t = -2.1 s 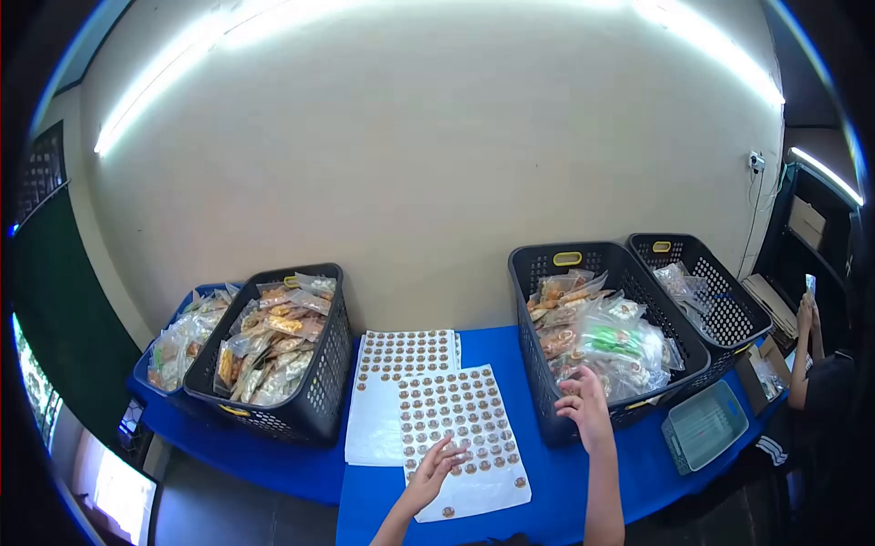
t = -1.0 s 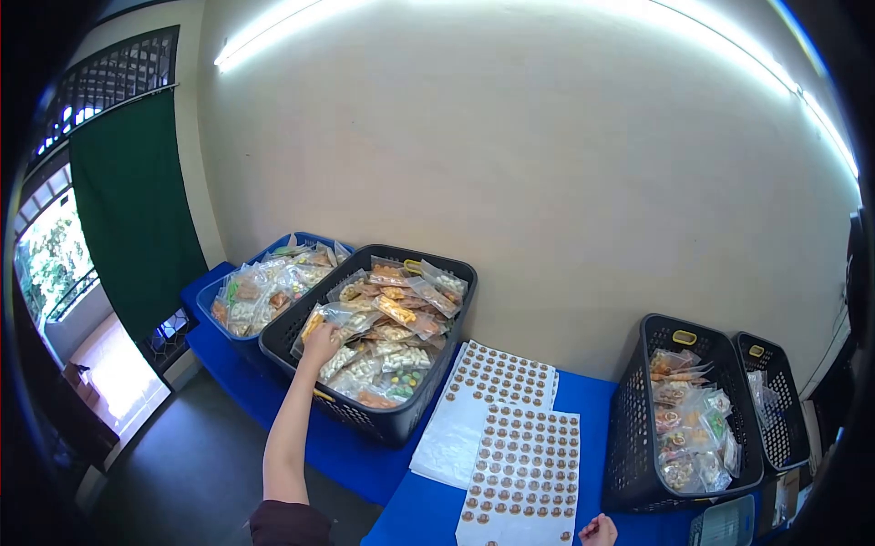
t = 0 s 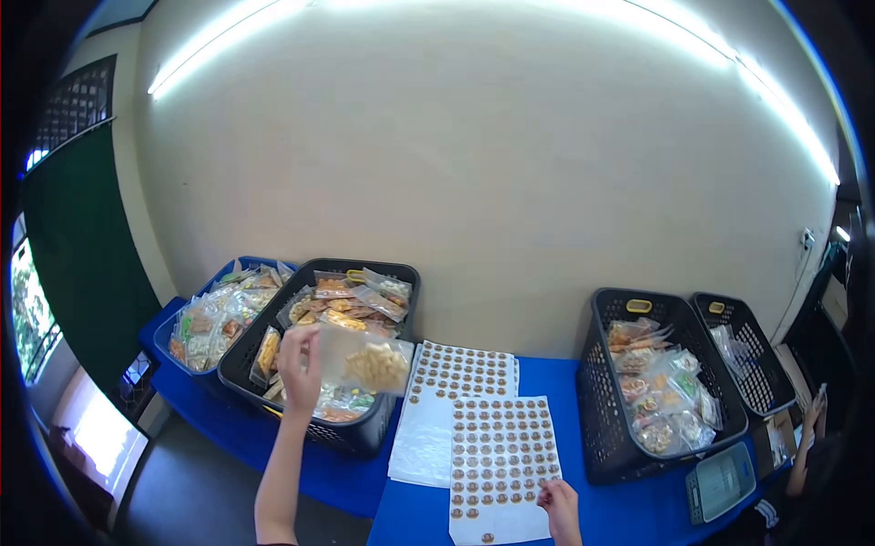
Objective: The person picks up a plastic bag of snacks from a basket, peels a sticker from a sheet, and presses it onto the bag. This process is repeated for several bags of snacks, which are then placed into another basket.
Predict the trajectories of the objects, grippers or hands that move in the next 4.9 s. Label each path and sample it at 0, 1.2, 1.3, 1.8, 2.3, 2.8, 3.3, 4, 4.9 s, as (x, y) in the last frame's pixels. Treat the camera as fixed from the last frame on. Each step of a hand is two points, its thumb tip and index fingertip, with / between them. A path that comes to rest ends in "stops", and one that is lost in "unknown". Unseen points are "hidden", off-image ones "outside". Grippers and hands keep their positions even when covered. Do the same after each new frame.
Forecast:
clear bag of pale puffed snacks: (364, 362) (489, 525) (481, 529) outside outside (388, 545) (459, 542) (535, 512) (558, 493)
round brown sticker: (473, 513) (473, 513) (473, 513) (473, 513) (473, 513) (470, 513) (510, 521) (544, 519) (557, 497)
left hand: (317, 340)/(320, 334) (484, 531)/(497, 530) (469, 526)/(484, 527) outside outside outside outside/(461, 544) (527, 519)/(530, 512) (557, 505)/(551, 496)
right hand: (550, 485)/(544, 488) (528, 523)/(517, 534) (512, 536)/outside (496, 508)/(495, 508) (476, 519)/(479, 510) (469, 513)/(469, 512) (518, 517)/(515, 515) (556, 516)/(559, 503) (580, 488)/(595, 475)

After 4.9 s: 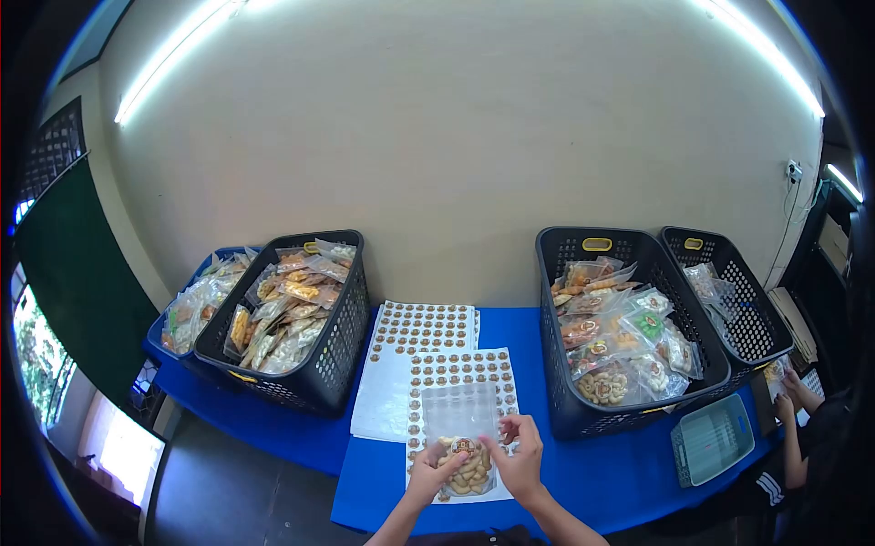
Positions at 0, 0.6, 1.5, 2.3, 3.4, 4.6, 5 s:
clear bag of pale puffed snacks: (462, 441) (484, 437) stops
round brown sticker: (463, 446) (483, 443) (491, 439) (484, 438) (478, 442) (485, 440) (486, 442)
left hand: (465, 456)/(463, 445) (474, 449)/(476, 437) (481, 442)/(483, 436) (477, 436)/(483, 433) (473, 440)/(476, 436) (484, 453)/(481, 436) (479, 448)/(481, 435)
right hand: (486, 438)/(504, 424) (490, 443)/(499, 430) (499, 436)/(493, 435) (492, 436)/(490, 439) (483, 444)/(483, 440) (487, 439)/(488, 445) (489, 438)/(489, 445)

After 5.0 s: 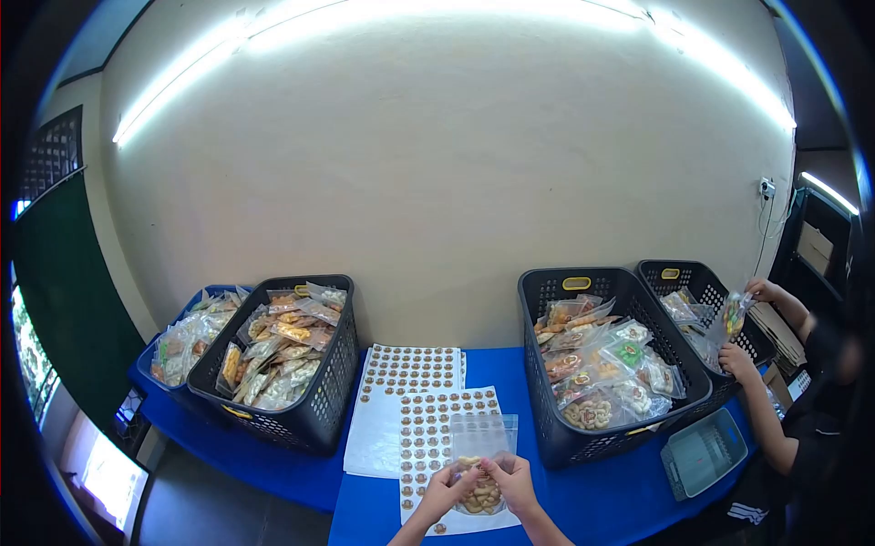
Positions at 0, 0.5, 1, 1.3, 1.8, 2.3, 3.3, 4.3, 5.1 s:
clear bag of pale puffed snacks: (483, 465) (479, 468) (475, 470) (469, 481) (459, 490) (435, 466) (459, 494) (427, 481) (465, 444)
round brown sticker: (481, 468) (476, 472) (471, 472) (465, 485) hidden hidden hidden hidden hidden
left hand: (476, 473)/(476, 463) (470, 465)/(474, 464) (467, 468)/(467, 470) (444, 447)/(446, 445) (455, 458)/(455, 455) (418, 431)/(425, 436) (469, 473)/(467, 463) (426, 454)/(423, 454) (467, 478)/(448, 447)
right hand: (484, 463)/(485, 471) (474, 478)/(478, 476) (474, 473)/(475, 474) (466, 483)/(467, 477) (464, 470)/(472, 468) (445, 478)/(453, 476) (475, 466)/(477, 461) (446, 489)/(456, 489) (488, 455)/(480, 449)

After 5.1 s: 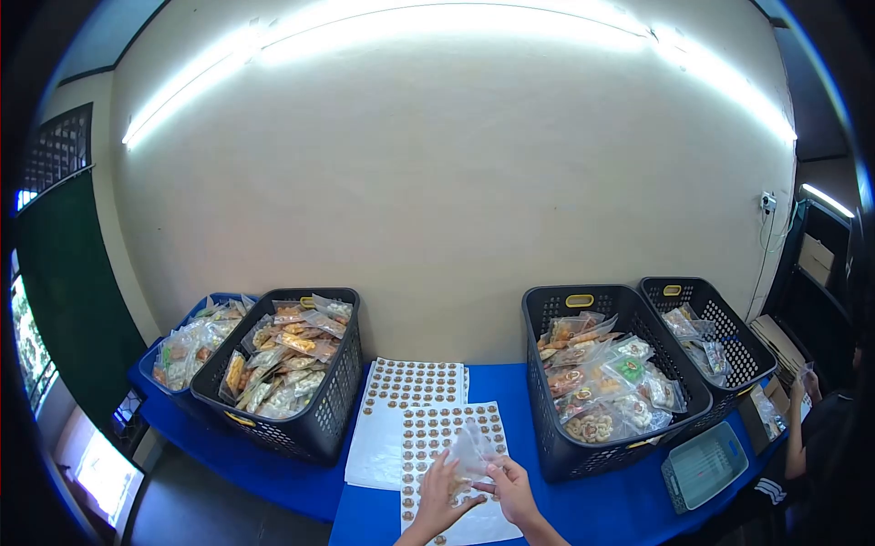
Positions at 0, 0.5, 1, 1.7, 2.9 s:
clear bag of pale puffed snacks: (469, 456) (454, 465) (473, 465) (495, 477) (656, 389)
round brown sticker: hidden (458, 468) (476, 465) (497, 475) hidden
left hand: (470, 488)/(452, 458) (449, 478)/(454, 471) (464, 490)/(468, 493) (464, 491)/(469, 486) (356, 439)/(361, 433)
right hand: (492, 467)/(483, 460) (466, 504)/(466, 503) (482, 492)/(479, 497) (503, 495)/(498, 493) (526, 485)/(518, 487)

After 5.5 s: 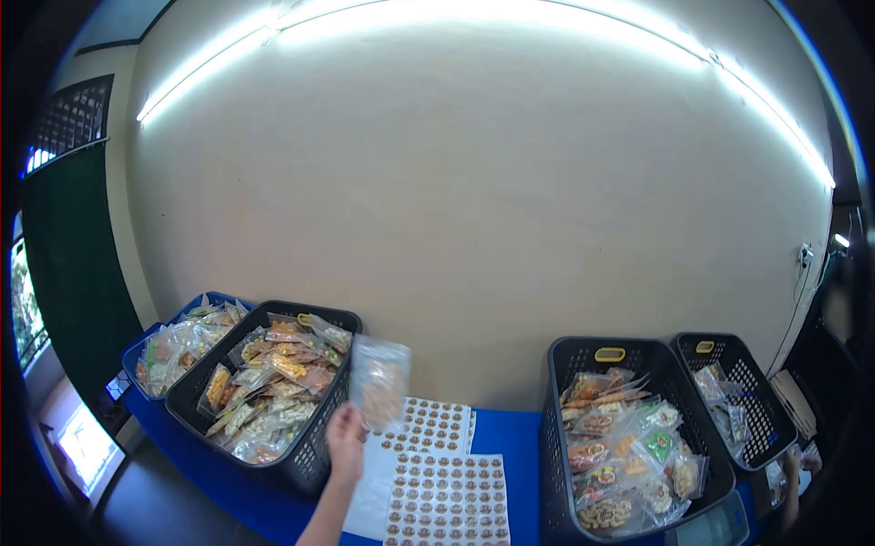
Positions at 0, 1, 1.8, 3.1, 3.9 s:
clear bag of brown square snacks: (379, 385) outside outside outside outside
left hand: (366, 433)/(365, 425) outside outside outside outside
right hand: outside/(486, 542) outside outside stops

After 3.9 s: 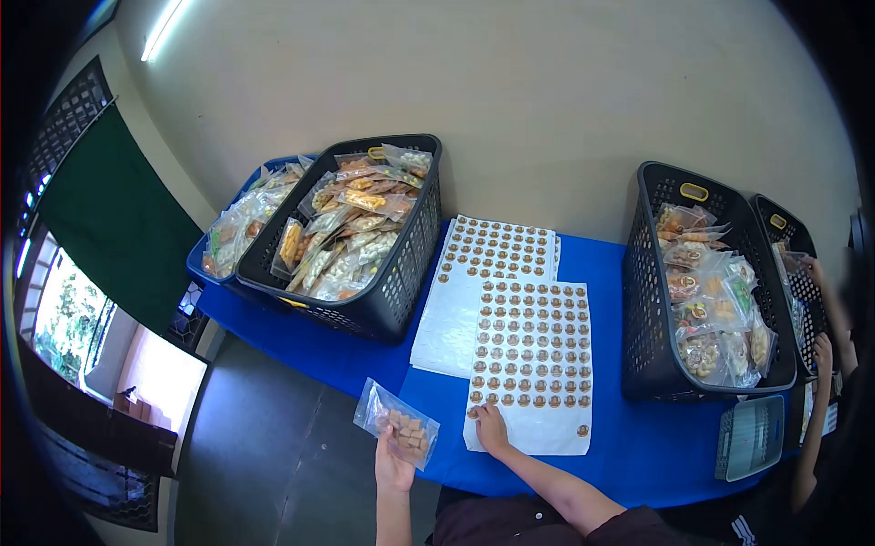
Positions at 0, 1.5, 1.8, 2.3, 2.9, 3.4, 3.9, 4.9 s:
clear bag of brown square snacks: (398, 425) (397, 422) (403, 421) (475, 399) (585, 437) (574, 453) (570, 447) (586, 405)
round brown sticker: (473, 412) (473, 411) (474, 411) (549, 409) (587, 451) (571, 461) (569, 456) (583, 415)
left hand: (388, 428)/(396, 415) (388, 426)/(395, 423) (394, 425)/(401, 421) (472, 414)/(472, 394) (570, 439)/(575, 417) (567, 470)/(566, 437) (564, 467)/(559, 430) (577, 410)/(576, 399)
right hand: (480, 421)/(477, 408) (476, 413)/(475, 409) (473, 413)/(473, 413) (558, 409)/(554, 405) (599, 445)/(608, 420) (585, 465)/(596, 434) (599, 443)/(630, 408) (589, 431)/(590, 409)

